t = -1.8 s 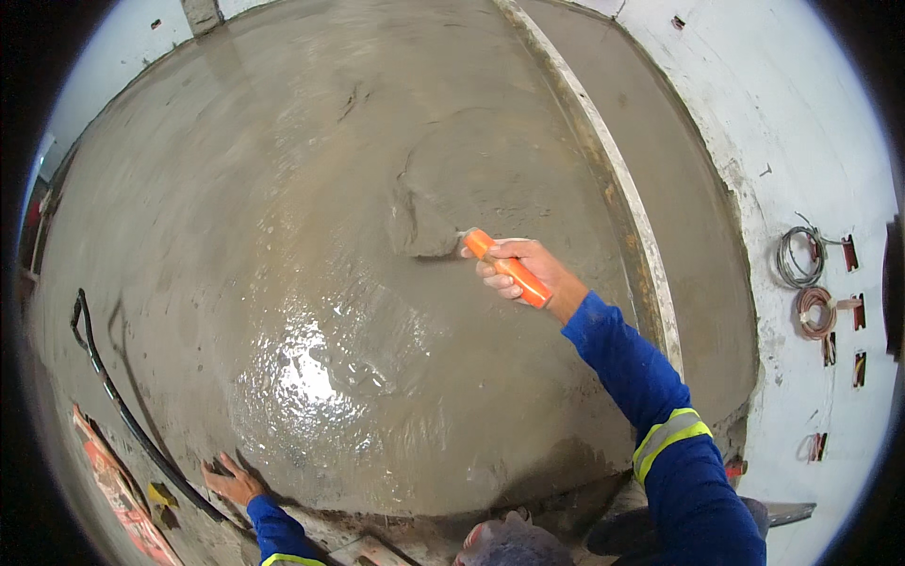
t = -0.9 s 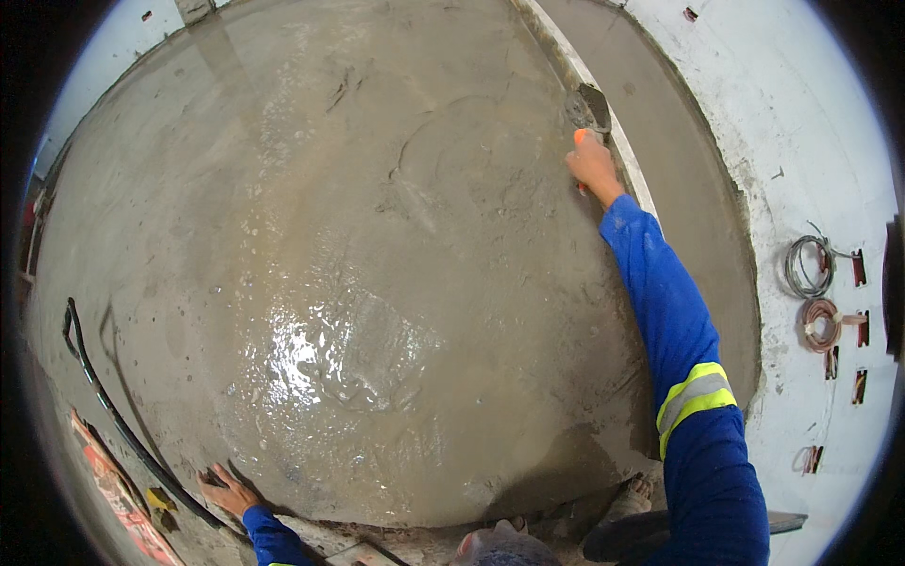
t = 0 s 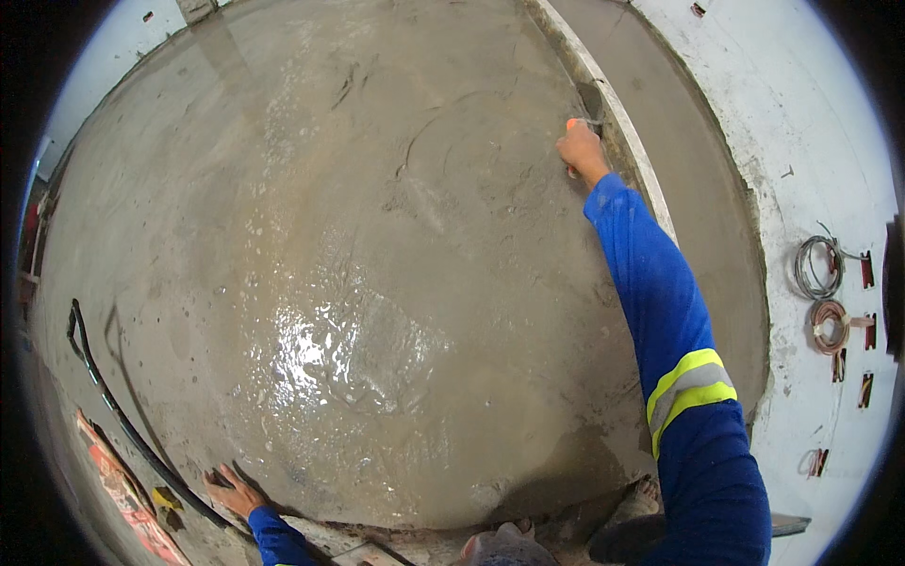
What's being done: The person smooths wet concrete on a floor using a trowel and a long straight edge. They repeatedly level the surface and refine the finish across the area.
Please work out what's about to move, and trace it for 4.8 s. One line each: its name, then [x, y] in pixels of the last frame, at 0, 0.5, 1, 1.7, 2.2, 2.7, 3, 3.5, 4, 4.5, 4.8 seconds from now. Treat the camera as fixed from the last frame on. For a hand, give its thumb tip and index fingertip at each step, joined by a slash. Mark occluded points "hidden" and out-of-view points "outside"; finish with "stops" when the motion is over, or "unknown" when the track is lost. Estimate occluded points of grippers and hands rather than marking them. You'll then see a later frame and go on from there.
trowel with orange handle: [588, 117] [591, 115] [585, 120] [797, 302] [707, 499] [722, 498] stops
long metal straight edge: [626, 136] [626, 136] [626, 136] [626, 136] [626, 136] [626, 136] [634, 246] [639, 266] [633, 244] [628, 217] [639, 230]
left hand: [221, 466]/[204, 474] [221, 464]/[204, 473] [220, 464]/[202, 473] [220, 443]/[202, 453] [337, 485]/[317, 455] outside/[606, 538] outside outside outside outside outside
right hand: [556, 142]/[576, 126] [550, 134]/[583, 121] [556, 145]/[571, 137] [772, 353]/[779, 332] [688, 516]/[691, 514] [673, 457]/[706, 421] [659, 431]/[690, 389] [663, 435]/[692, 394] [654, 443]/[683, 402] [649, 437]/[679, 396] [653, 442]/[681, 405]

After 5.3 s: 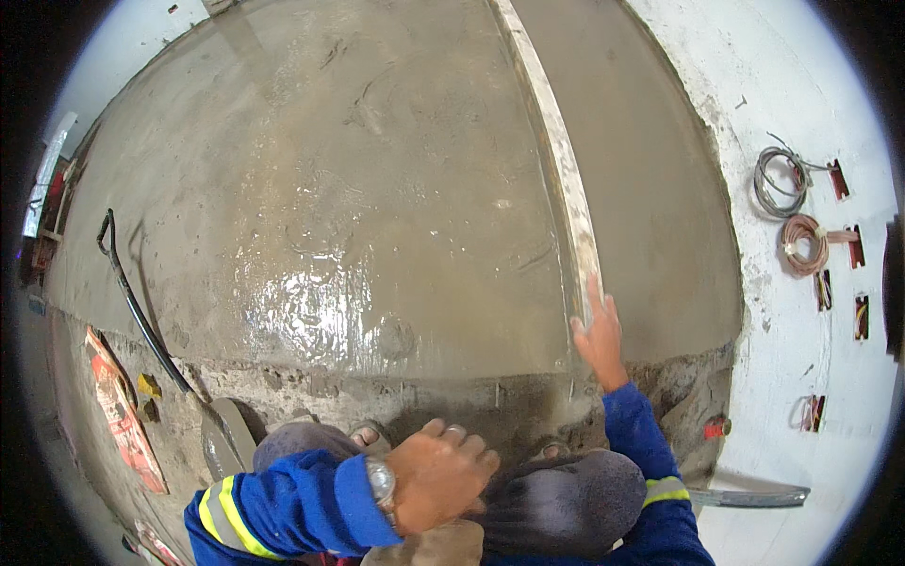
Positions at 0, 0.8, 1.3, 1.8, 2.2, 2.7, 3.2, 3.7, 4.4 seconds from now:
long metal straight edge: [554, 133] [539, 119] [535, 125] [536, 119] [526, 115] [532, 121] [520, 117] [523, 119] [527, 127]
left hand: [476, 509]/[486, 461] [473, 515]/[485, 466] [460, 510]/[463, 461] [476, 521]/[486, 472] [470, 518]/[479, 472] [462, 515]/[465, 463] [471, 522]/[481, 473] [466, 514]/[471, 467] [472, 520]/[482, 472]
right hand: [578, 323]/[597, 275] [567, 314]/[581, 264] [566, 338]/[580, 287] [562, 317]/[576, 266] [556, 318]/[568, 265] [559, 332]/[572, 280] [551, 319]/[561, 266] [553, 335]/[564, 282] [551, 326]/[562, 273]

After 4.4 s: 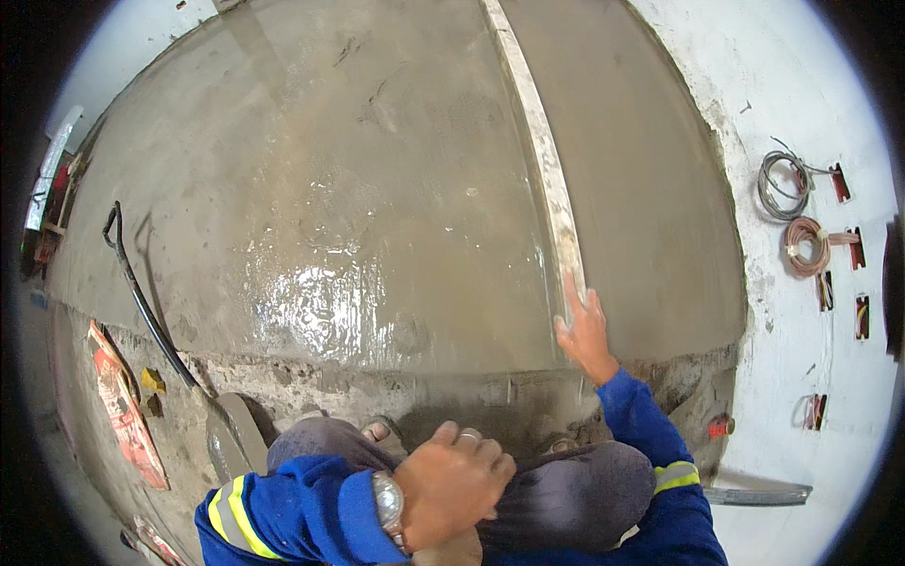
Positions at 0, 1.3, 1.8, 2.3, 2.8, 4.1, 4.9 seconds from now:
long metal straight edge: [539, 127] [519, 122] [508, 124] [502, 127] [503, 118] [499, 121] [480, 123]
right hand: [561, 322]/[573, 270] [541, 324]/[551, 270] [536, 334]/[543, 281] [528, 320]/[534, 265] [537, 327]/[544, 273] [526, 315]/[531, 260] [513, 326]/[517, 272]

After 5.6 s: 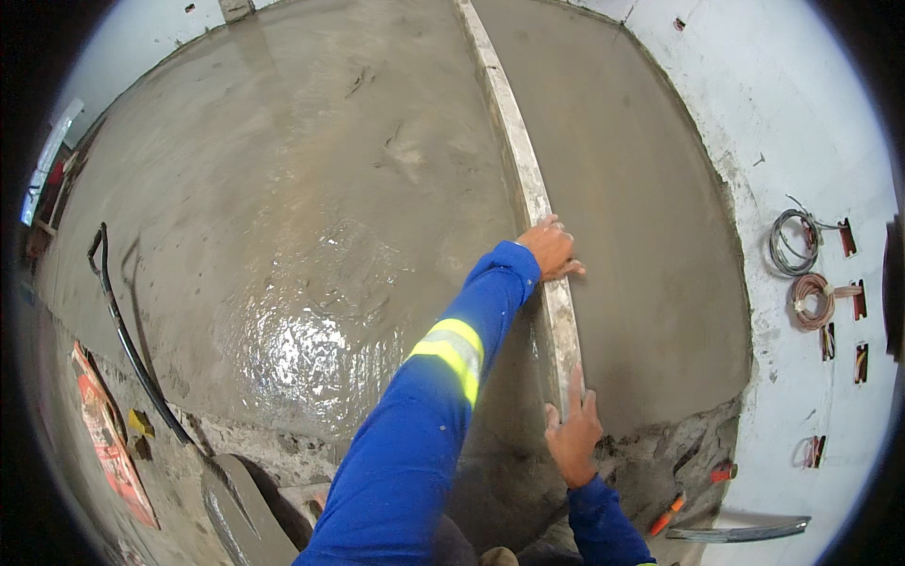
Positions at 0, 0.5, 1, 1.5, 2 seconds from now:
long metal straight edge: [530, 184] [527, 188] [525, 194] [509, 186] [523, 184]
left hand: [578, 270]/[557, 259] [575, 257]/[555, 251] [573, 274]/[555, 267] [557, 252]/[541, 246] [566, 265]/[548, 262]
right hand: [553, 410]/[583, 365] [549, 413]/[570, 366] [543, 427]/[565, 381] [534, 413]/[554, 366] [537, 423]/[559, 375]

